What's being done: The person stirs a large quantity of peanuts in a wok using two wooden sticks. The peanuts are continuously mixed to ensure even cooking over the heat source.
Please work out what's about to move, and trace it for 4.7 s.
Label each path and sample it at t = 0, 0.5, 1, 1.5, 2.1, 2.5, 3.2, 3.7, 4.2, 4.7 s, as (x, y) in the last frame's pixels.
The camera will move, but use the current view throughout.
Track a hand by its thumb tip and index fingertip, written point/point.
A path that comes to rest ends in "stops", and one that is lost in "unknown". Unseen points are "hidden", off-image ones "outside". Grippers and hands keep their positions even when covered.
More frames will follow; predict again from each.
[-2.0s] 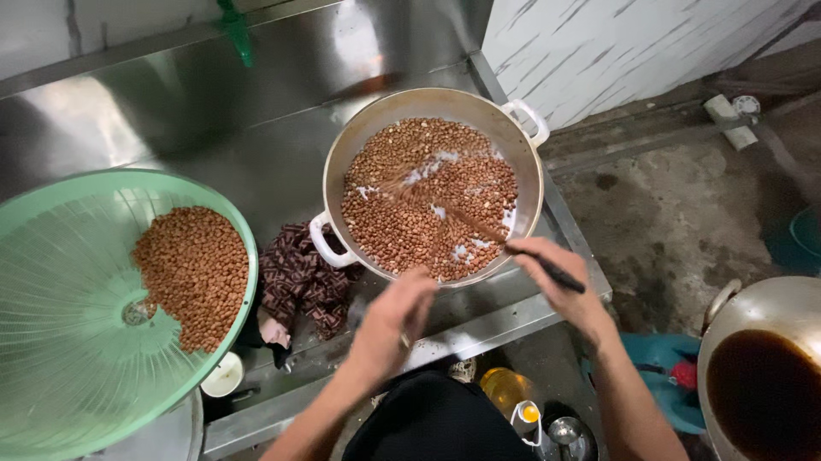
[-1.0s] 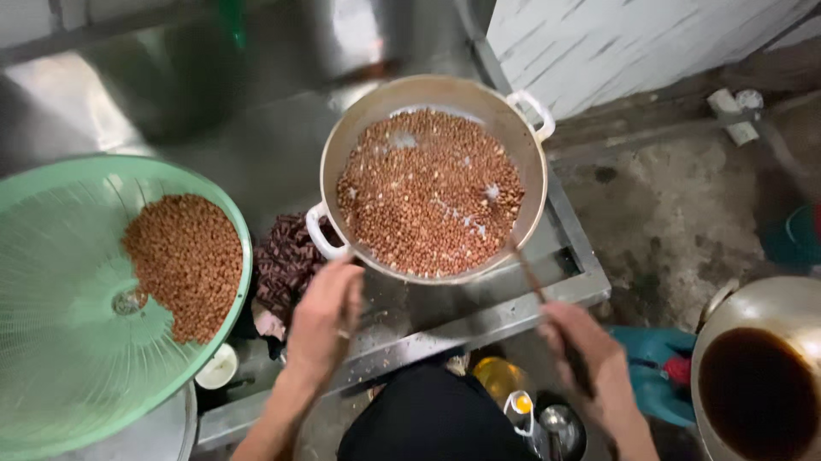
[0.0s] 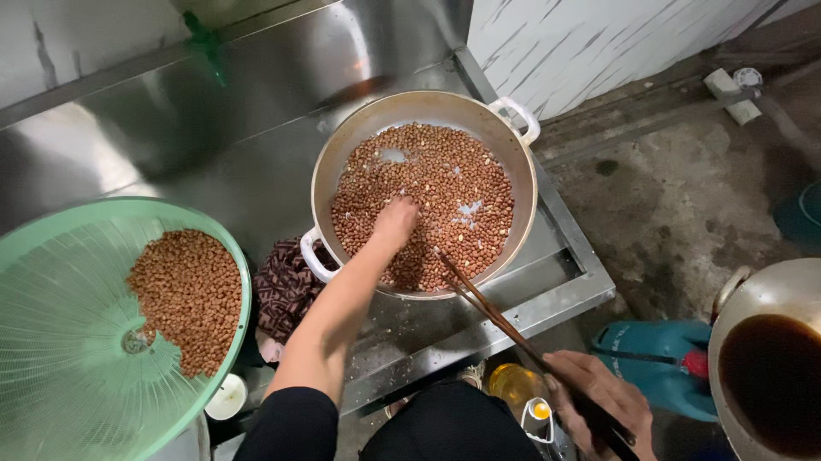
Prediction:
long wooden stick with dark handle: (529, 348) (527, 327) (469, 253) (561, 182) (459, 286) (424, 250) (458, 306) (548, 259) (416, 262) (534, 240)
long wooden stick with dark handle: (529, 351) (534, 331) (460, 248) (554, 171) (460, 289) (421, 258) (295, 311) (291, 285) (425, 293) (310, 255)
left hand: (408, 217)/(409, 216) (376, 232)/(381, 236) (334, 348)/(345, 378) outside (372, 433)/(375, 409) (386, 342)/(368, 298) (308, 305)/(301, 288) (304, 277)/(300, 262) (426, 307)/(430, 290) (318, 257)/(315, 241)
right hand: (549, 382)/(552, 359) (547, 343)/(545, 324) (476, 257)/(470, 245) (566, 167)/(561, 161) (459, 296)/(442, 278) (451, 285)/(421, 263) (478, 327)/(471, 307) (555, 284)/(560, 267) (437, 281)/(429, 261) (540, 257)/(542, 245)

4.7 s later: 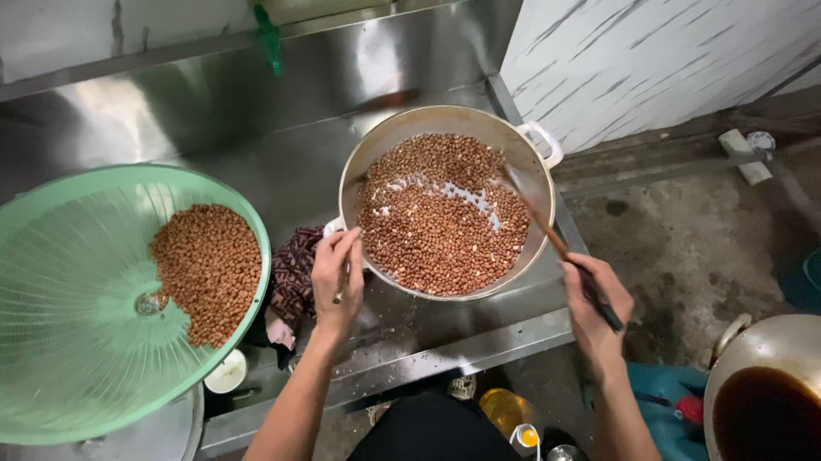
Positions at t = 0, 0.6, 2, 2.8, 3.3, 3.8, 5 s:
long wooden stick with dark handle: (562, 248) (459, 231) (532, 242) (480, 285) (591, 244) (533, 289) (578, 241)
long wooden stick with dark handle: (349, 243) (459, 259) (430, 288) (446, 325) (347, 281) (394, 304) (392, 283)
left hand: (356, 245)/(355, 231) (457, 275)/(465, 262) (442, 282)/(444, 274) (449, 330)/(454, 313) (350, 288)/(353, 271) (391, 311)/(395, 298) (400, 288)/(407, 277)
right hand: (567, 265)/(570, 254) (474, 253)/(471, 235) (547, 260)/(549, 244) (505, 303)/(500, 286) (601, 252)/(600, 253) (553, 291)/(540, 289) (591, 258)/(590, 241)

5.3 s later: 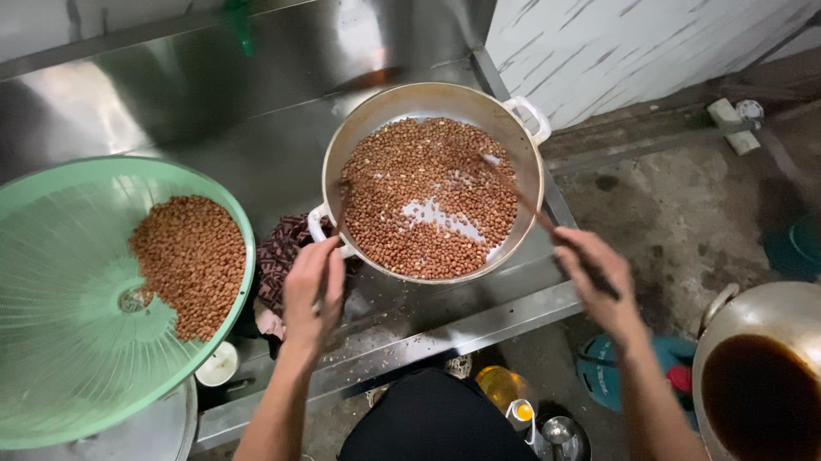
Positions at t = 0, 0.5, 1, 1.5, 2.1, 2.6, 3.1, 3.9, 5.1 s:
long wooden stick with dark handle: (549, 228) (448, 221) (532, 215) (443, 215) (557, 260) (455, 249) (573, 229) (475, 227) (613, 232)
long wooden stick with dark handle: (332, 250) (447, 257) (349, 218) (445, 248) (328, 243) (450, 275) (337, 248) (344, 219) (337, 249)
left hand: (337, 255)/(338, 238) (445, 271)/(450, 252) (358, 223)/(355, 208) (444, 278)/(454, 260) (333, 257)/(334, 243) (448, 299)/(452, 284) (343, 259)/(345, 247) (345, 228)/(347, 214) (337, 252)/(342, 245)
right hand: (559, 253)/(560, 232) (464, 240)/(461, 219) (534, 233)/(538, 216) (461, 235)/(458, 216) (564, 287)/(565, 268) (478, 274)/(473, 255) (579, 252)/(581, 237) (476, 237)/(472, 219) (632, 234)/(622, 227)

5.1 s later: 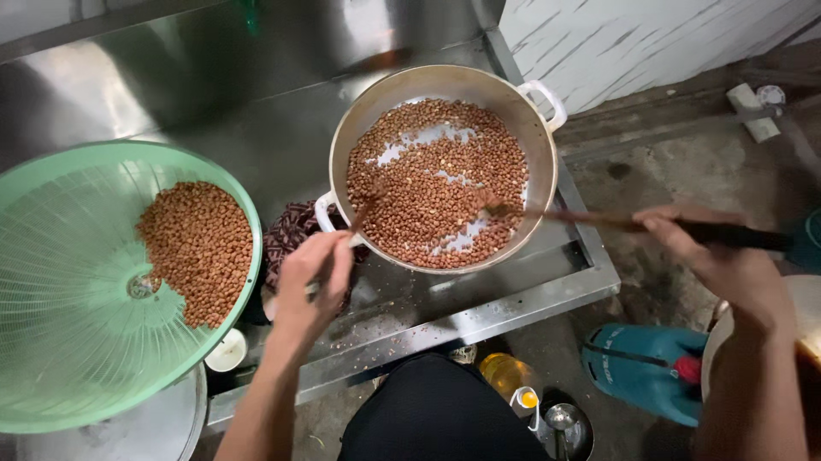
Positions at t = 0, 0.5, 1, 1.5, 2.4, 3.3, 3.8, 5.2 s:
long wooden stick with dark handle: (631, 225) (589, 257) (582, 234) (615, 245) (544, 254) (577, 231) (437, 243) (502, 268)
long wooden stick with dark handle: (344, 241) (412, 296) (406, 243) (436, 275) (409, 242) (479, 240) (361, 229) (366, 279)
left hand: (344, 244)/(349, 237) (408, 306)/(414, 291) (409, 253)/(413, 238) (434, 283)/(440, 270) (411, 256)/(415, 240) (476, 258)/(479, 241) (367, 243)/(362, 227) (373, 273)/(367, 247)
right hand: (651, 228)/(641, 220) (611, 282)/(592, 259) (595, 258)/(594, 236) (613, 250)/(605, 245) (549, 278)/(548, 256) (580, 264)/(587, 243) (454, 280)/(451, 256) (521, 303)/(517, 278)

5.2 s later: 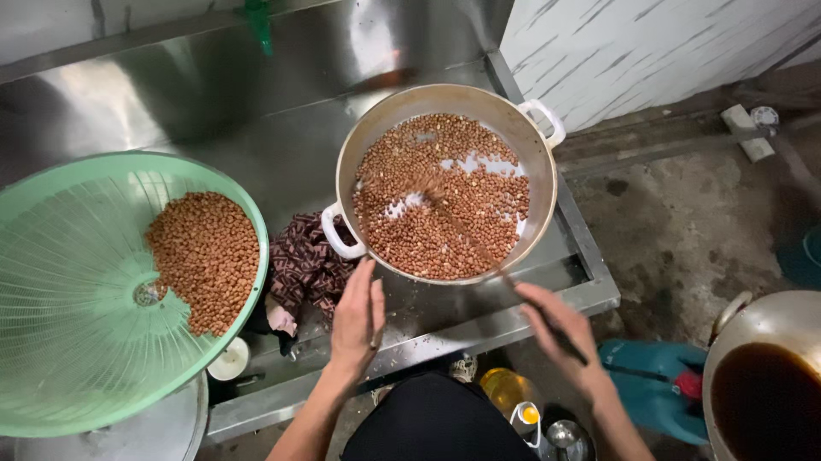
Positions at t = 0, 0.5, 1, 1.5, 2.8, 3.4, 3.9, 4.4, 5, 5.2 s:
long wooden stick with dark handle: (504, 278) (541, 244) (443, 232) (583, 226) (605, 249) (514, 244) (585, 220) (482, 231) (580, 194) (542, 199)
long wooden stick with dark handle: (372, 288) (355, 244) (452, 289) (334, 255) (346, 272) (433, 294) (346, 251) (440, 273) (376, 228) (428, 243)
left hand: (378, 282)/(372, 257) (364, 248)/(364, 228) (454, 299)/(459, 280) (336, 268)/(334, 251) (341, 284)/(351, 277) (429, 306)/(439, 295) (347, 262)/(350, 247) (441, 285)/(442, 267) (387, 229)/(385, 215) (429, 259)/(428, 240)
right hand: (523, 312)/(519, 287) (549, 274)/(553, 254) (462, 252)/(459, 234) (591, 250)/(596, 234) (617, 250)/(613, 246) (538, 254)/(531, 242) (597, 239)/(596, 224) (509, 246)/(502, 231) (588, 211)/(587, 195) (563, 216)/(558, 200)

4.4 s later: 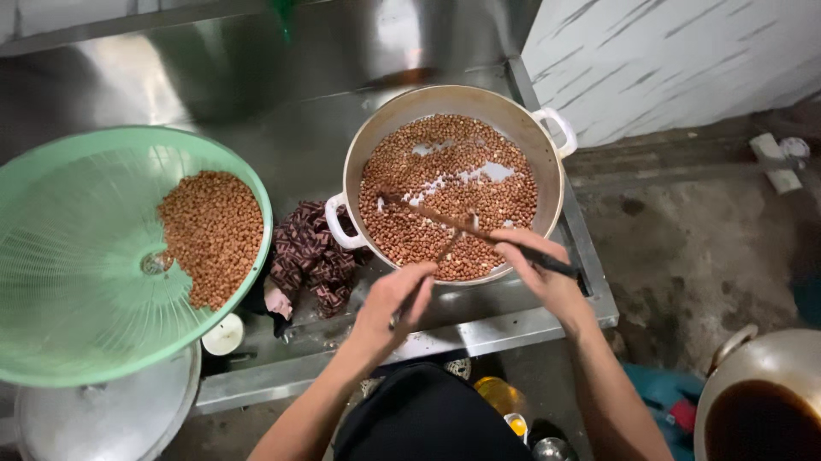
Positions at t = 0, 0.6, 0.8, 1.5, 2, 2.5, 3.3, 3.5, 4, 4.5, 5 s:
long wooden stick with dark handle: (477, 233) (580, 204) (540, 206) (583, 168) (619, 251) (625, 227) (512, 249) (538, 217) (553, 242) (516, 228) (560, 239)
long wooden stick with dark handle: (430, 271) (371, 222) (421, 240) (378, 206) (372, 267) (338, 242) (456, 296) (433, 255) (381, 279) (463, 278) (387, 281)
left hand: (430, 284)/(433, 265) (382, 224)/(382, 209) (421, 257)/(422, 238) (380, 215)/(385, 195) (366, 260)/(375, 256) (334, 240)/(335, 233) (454, 306)/(458, 290) (439, 259)/(443, 244) (381, 289)/(381, 271) (467, 285)/(471, 266) (392, 294)/(391, 274)
right hand: (503, 250)/(497, 235) (587, 222)/(587, 206) (560, 225)/(557, 209) (591, 182)/(589, 165) (633, 236)/(614, 247) (643, 235)/(639, 223) (542, 267)/(535, 251) (552, 234)/(550, 219) (574, 271)/(572, 248) (524, 245)/(519, 224) (576, 265)/(575, 244)

